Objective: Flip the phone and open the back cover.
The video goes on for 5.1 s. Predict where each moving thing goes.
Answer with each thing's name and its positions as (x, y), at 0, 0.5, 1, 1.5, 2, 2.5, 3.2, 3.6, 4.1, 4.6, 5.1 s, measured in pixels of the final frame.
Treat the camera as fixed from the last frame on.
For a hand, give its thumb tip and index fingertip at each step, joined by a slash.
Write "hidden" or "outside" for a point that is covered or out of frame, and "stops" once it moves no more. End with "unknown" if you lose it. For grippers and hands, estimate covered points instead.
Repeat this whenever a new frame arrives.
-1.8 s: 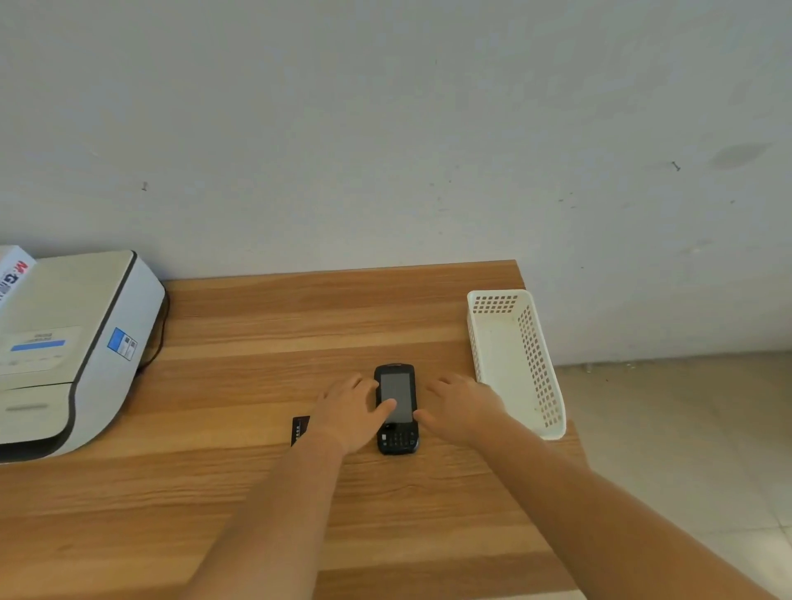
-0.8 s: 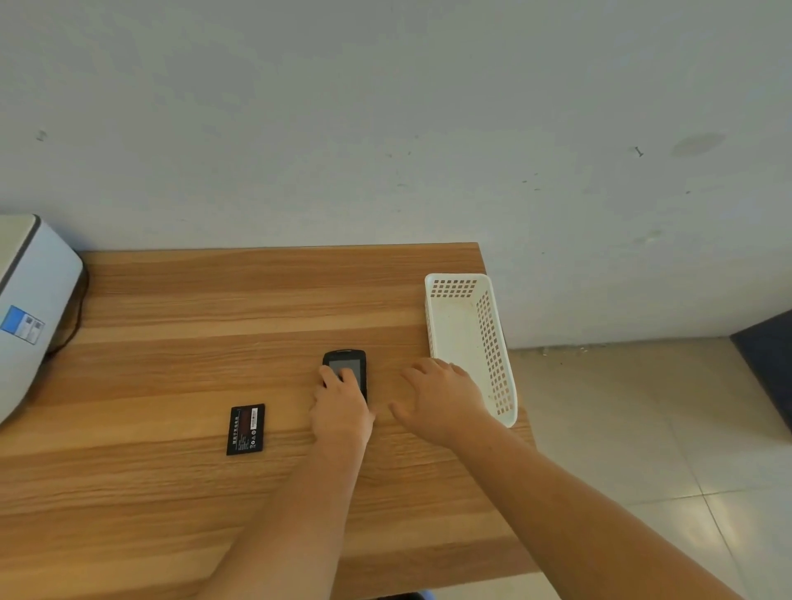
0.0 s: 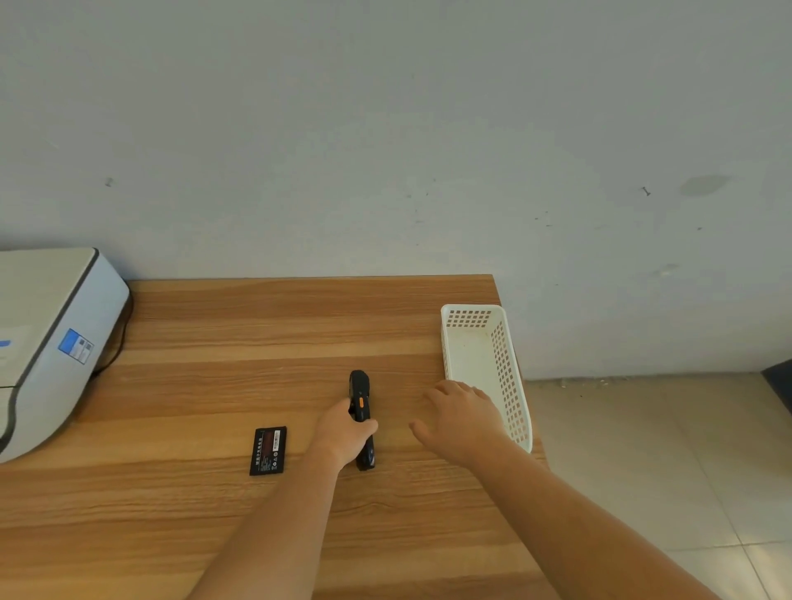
left hand: (373, 422)/(367, 414) (349, 423)/(354, 402) (358, 431)/(340, 401) (357, 433)/(344, 418) (341, 409)/(329, 393) (328, 425)/(320, 407) (342, 394)/(345, 382) (342, 395)/(345, 390) (343, 397)/(344, 394) (344, 396)/(346, 391) (342, 396)/(341, 397)
right hand: (413, 416)/(427, 394) (409, 416)/(423, 392) (407, 413)/(420, 391) (403, 412)/(417, 391) (376, 413)/(386, 395) (363, 427)/(378, 417) (369, 397)/(369, 391) stops

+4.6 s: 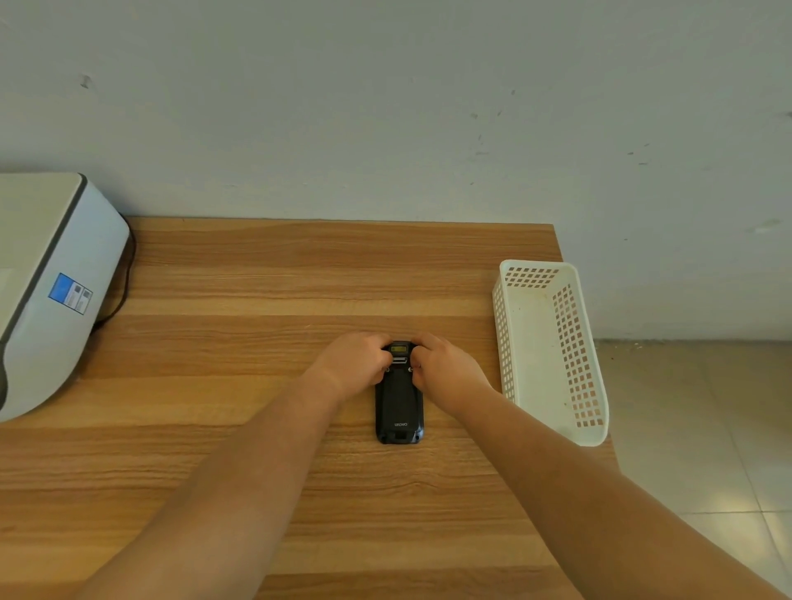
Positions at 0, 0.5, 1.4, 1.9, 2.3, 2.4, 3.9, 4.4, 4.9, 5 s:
left hand: (384, 364)/(384, 357) (381, 364)/(379, 363) (383, 363)/(383, 362) (385, 362)/(383, 361) (384, 358)/(382, 357) (383, 359)/(380, 360) (376, 375)/(386, 350) (376, 377)/(387, 349) (398, 442)/(368, 370) (398, 441)/(367, 374)
right hand: (414, 363)/(413, 358) (412, 363)/(413, 355) (408, 355)/(409, 350) (412, 362)/(410, 358) (411, 365)/(410, 359) (413, 364)/(411, 359) (411, 358)/(407, 354) (414, 367)/(409, 356) (393, 388)/(400, 361) (393, 388)/(400, 361)

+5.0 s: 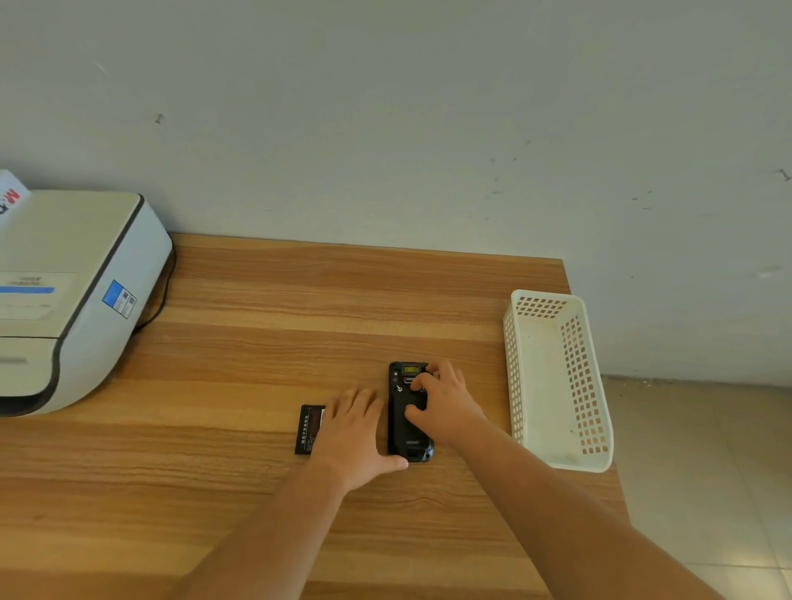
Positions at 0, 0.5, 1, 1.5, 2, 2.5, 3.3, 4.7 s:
left hand: (410, 456)/(382, 390) (409, 458)/(385, 398) (407, 459)/(386, 395) (398, 380)/(402, 375) (399, 380)/(399, 381) (398, 376)/(396, 378) (398, 376)/(394, 379) (414, 454)/(382, 417)
right hand: (407, 404)/(414, 379) (408, 399)/(413, 379) (408, 396)/(412, 378) (432, 381)/(427, 380) (426, 380)/(424, 378) (427, 379)/(426, 378) (425, 376)/(425, 375) (409, 395)/(415, 382)

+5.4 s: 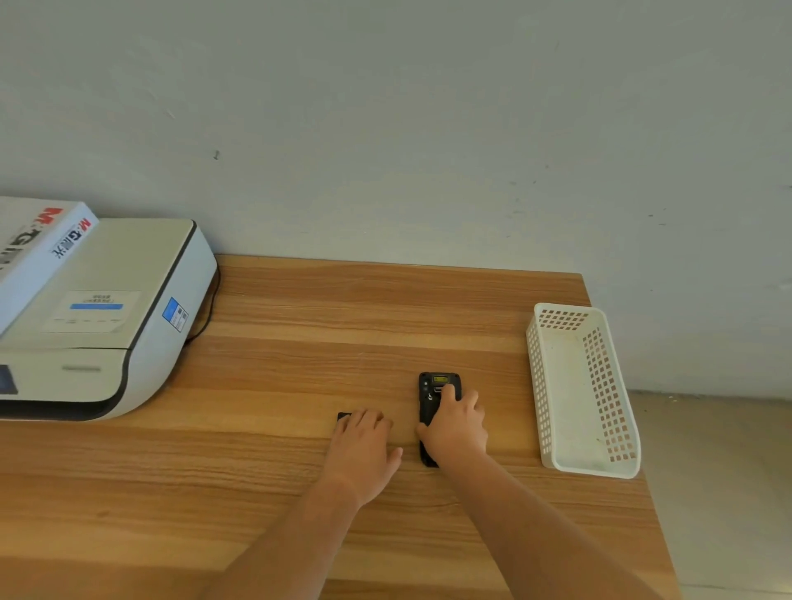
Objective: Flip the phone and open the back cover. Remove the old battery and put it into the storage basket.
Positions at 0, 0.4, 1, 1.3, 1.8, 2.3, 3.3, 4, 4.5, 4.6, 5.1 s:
black phone back cover: (438, 423) (437, 416) (486, 408) (488, 432) (490, 437) stops
left hand: (402, 441)/(394, 416) (394, 443)/(387, 417) (422, 426)/(409, 405) (425, 420)/(408, 405) (427, 421)/(410, 409) (413, 412)/(397, 399) (396, 416)/(380, 416) (395, 416)/(381, 401) (379, 422)/(365, 420) (379, 422)/(366, 418) (387, 424)/(375, 419)
right hand: (419, 422)/(447, 390) (422, 423)/(448, 392) (467, 409)/(495, 382) (473, 430)/(497, 403) (473, 436)/(497, 410) (439, 430)/(443, 391) (438, 441)/(439, 409) (426, 427)/(446, 404) (422, 429)/(446, 401) (420, 429)/(446, 402) (430, 431)/(454, 400)

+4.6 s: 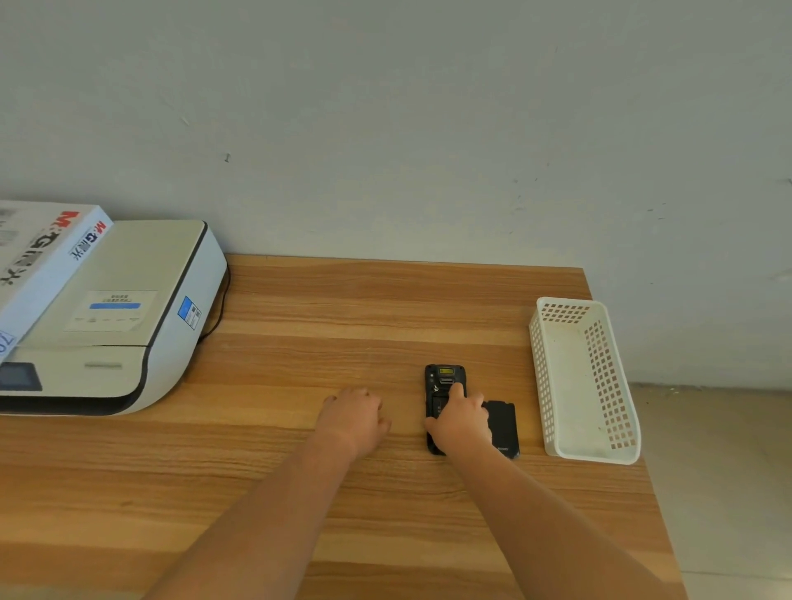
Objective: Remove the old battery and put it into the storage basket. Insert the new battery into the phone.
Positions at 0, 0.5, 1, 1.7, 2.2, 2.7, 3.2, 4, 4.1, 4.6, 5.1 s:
flat black phone battery: (444, 412) (458, 410) (552, 358) (577, 389) (565, 403) stops
flat black phone battery: (360, 418) (360, 418) (360, 418) (360, 418) (360, 418) (365, 423) (369, 428) (363, 428) (362, 428) (361, 422) (412, 376)
left hand: (389, 413)/(376, 409) (397, 415)/(385, 410) (417, 410)/(404, 415) (427, 417)/(413, 411) (419, 425)/(403, 422) (433, 405)/(419, 406) (376, 406)/(368, 415) (351, 451)/(365, 403) (351, 451)/(366, 403) (357, 437)/(367, 399) (413, 398)/(421, 356)
right hand: (428, 420)/(453, 393) (439, 421)/(461, 392) (534, 362)/(559, 340) (560, 392)/(582, 372) (554, 407)/(568, 388) (568, 356)/(580, 343) (498, 381)/(499, 378) (489, 410)/(491, 390) (487, 410)/(488, 393) (483, 414)/(485, 398) (492, 408)/(493, 391)

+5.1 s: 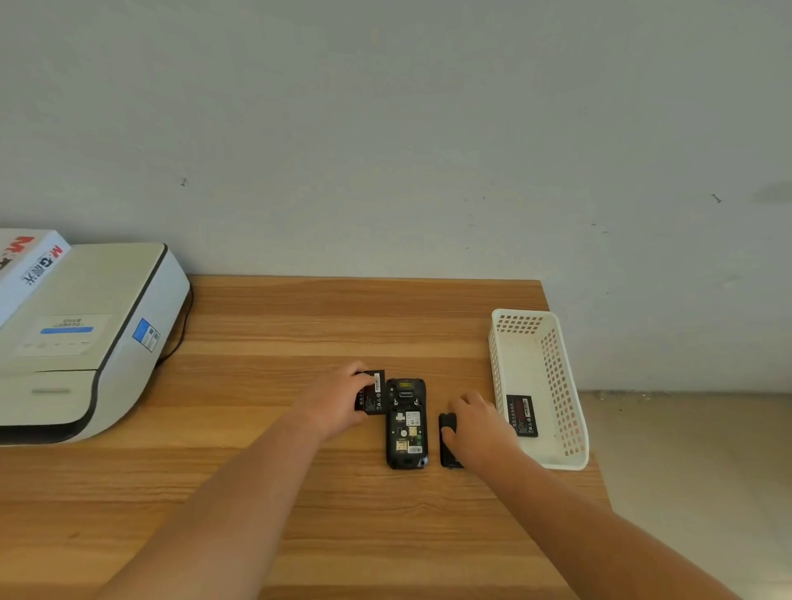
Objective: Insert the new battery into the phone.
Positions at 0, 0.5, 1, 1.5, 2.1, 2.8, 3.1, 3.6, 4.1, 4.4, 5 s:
flat black phone battery: (369, 391) (406, 434) (406, 433) (408, 429) stops
left hand: (368, 412)/(376, 370) (402, 450)/(411, 410) (408, 448)/(413, 410) (408, 447)/(412, 407) (400, 444)/(397, 402) (399, 445)/(398, 403) (399, 442)/(398, 402) (398, 448)/(396, 399) (397, 433)/(393, 406) (400, 443)/(396, 398) (400, 438)/(395, 406)
right hand: (445, 420)/(448, 402) (451, 435)/(451, 411) (451, 431)/(452, 409) (448, 429)/(448, 411) (419, 437)/(425, 415) (420, 447)/(414, 413) (418, 444)/(412, 409) (417, 446)/(411, 407) (418, 445)/(414, 412) (417, 441)/(412, 402) (418, 436)/(415, 406)

